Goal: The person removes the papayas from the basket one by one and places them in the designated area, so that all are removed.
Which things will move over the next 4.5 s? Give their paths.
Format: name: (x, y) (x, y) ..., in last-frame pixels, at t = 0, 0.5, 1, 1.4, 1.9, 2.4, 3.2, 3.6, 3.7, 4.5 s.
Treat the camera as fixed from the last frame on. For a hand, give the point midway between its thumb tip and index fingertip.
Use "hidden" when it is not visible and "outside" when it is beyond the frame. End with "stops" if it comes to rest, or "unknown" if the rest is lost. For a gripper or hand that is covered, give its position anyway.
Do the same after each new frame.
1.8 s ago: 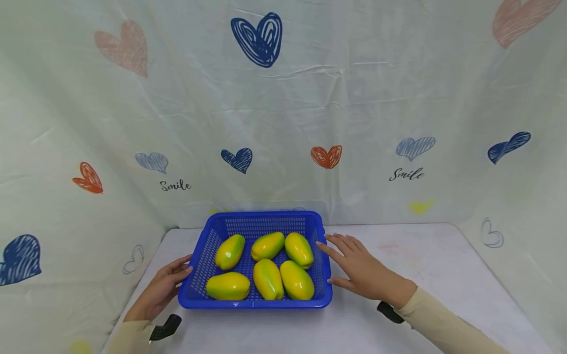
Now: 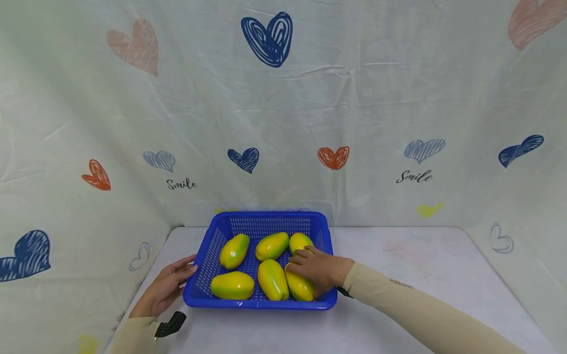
yellow-green papaya: (300, 283) (300, 282) (306, 263) (335, 253) (358, 255) (367, 258) (380, 262) (385, 262) stops
right hand: (297, 289) (294, 290) (302, 272) (331, 260) (353, 261) (363, 263) (376, 267) (381, 267) stops

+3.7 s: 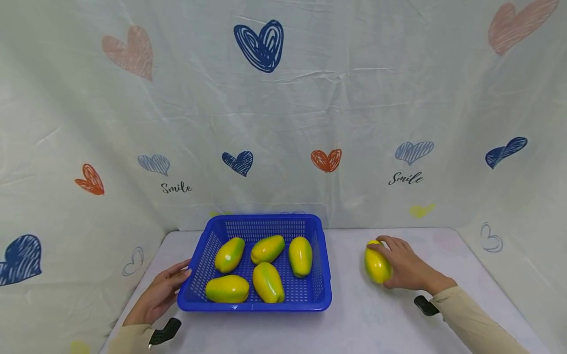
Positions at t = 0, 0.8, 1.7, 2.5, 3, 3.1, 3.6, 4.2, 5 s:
right hand: (375, 268) (376, 270) (375, 268) (378, 266) (374, 262) (372, 260) (363, 260) (350, 265) (323, 261)

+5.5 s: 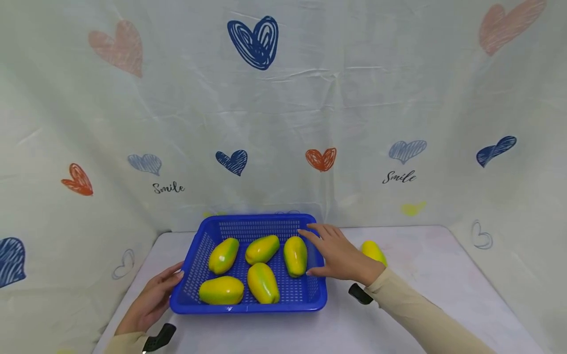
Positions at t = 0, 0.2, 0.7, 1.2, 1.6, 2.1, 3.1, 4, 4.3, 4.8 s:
yellow-green papaya: (295, 256) (295, 256) (295, 256) (295, 256) (295, 258) (294, 257) (293, 255) (306, 256) (317, 258) (335, 263)
right hand: (301, 255) (297, 254) (288, 252) (283, 254) (281, 255) (285, 260) (285, 260) (298, 264) (309, 266) (329, 270)

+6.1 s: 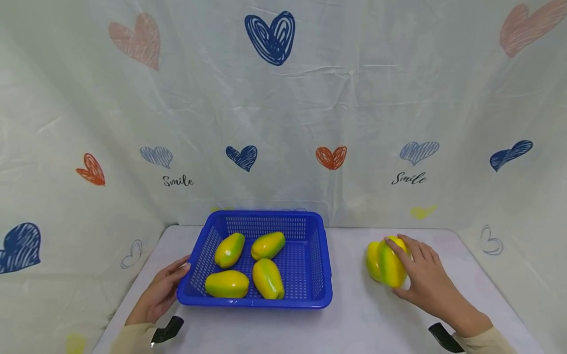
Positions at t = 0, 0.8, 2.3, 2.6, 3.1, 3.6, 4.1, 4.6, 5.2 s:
yellow-green papaya: (392, 263) (415, 262) (406, 265) (405, 264) (403, 262) stops
right hand: (390, 269) (414, 268) (405, 270) (403, 269) (403, 267) stops

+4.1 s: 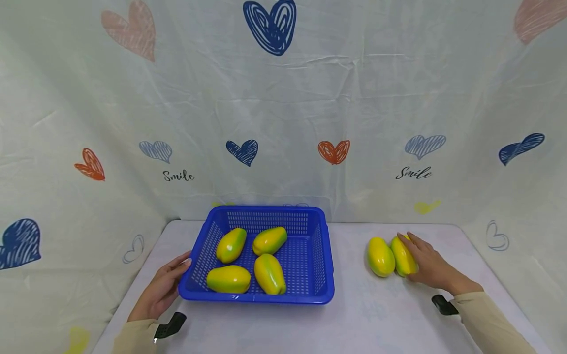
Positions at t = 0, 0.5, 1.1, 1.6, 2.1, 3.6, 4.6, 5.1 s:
right hand: (402, 260) (404, 260) (405, 260) (399, 257) (382, 255) (336, 265) (303, 265) (286, 266)

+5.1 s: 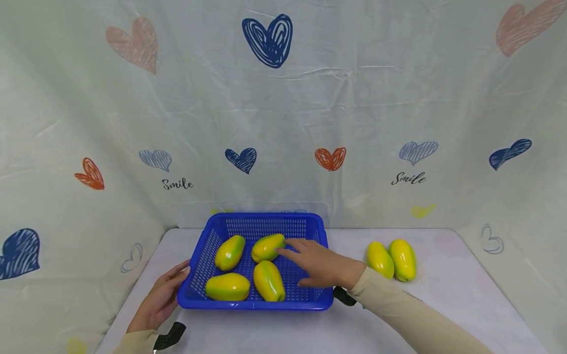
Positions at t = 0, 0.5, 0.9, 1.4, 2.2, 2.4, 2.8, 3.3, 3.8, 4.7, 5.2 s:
yellow-green papaya: (269, 281) (269, 281) (269, 281) (268, 281) (270, 282) (272, 282) (286, 270) (314, 255) (361, 256) (412, 271) (425, 272)
right hand: (285, 272) (271, 279) (268, 287) (266, 289) (266, 290) (268, 290) (281, 275) (311, 259) (361, 259) (413, 277) (426, 280)

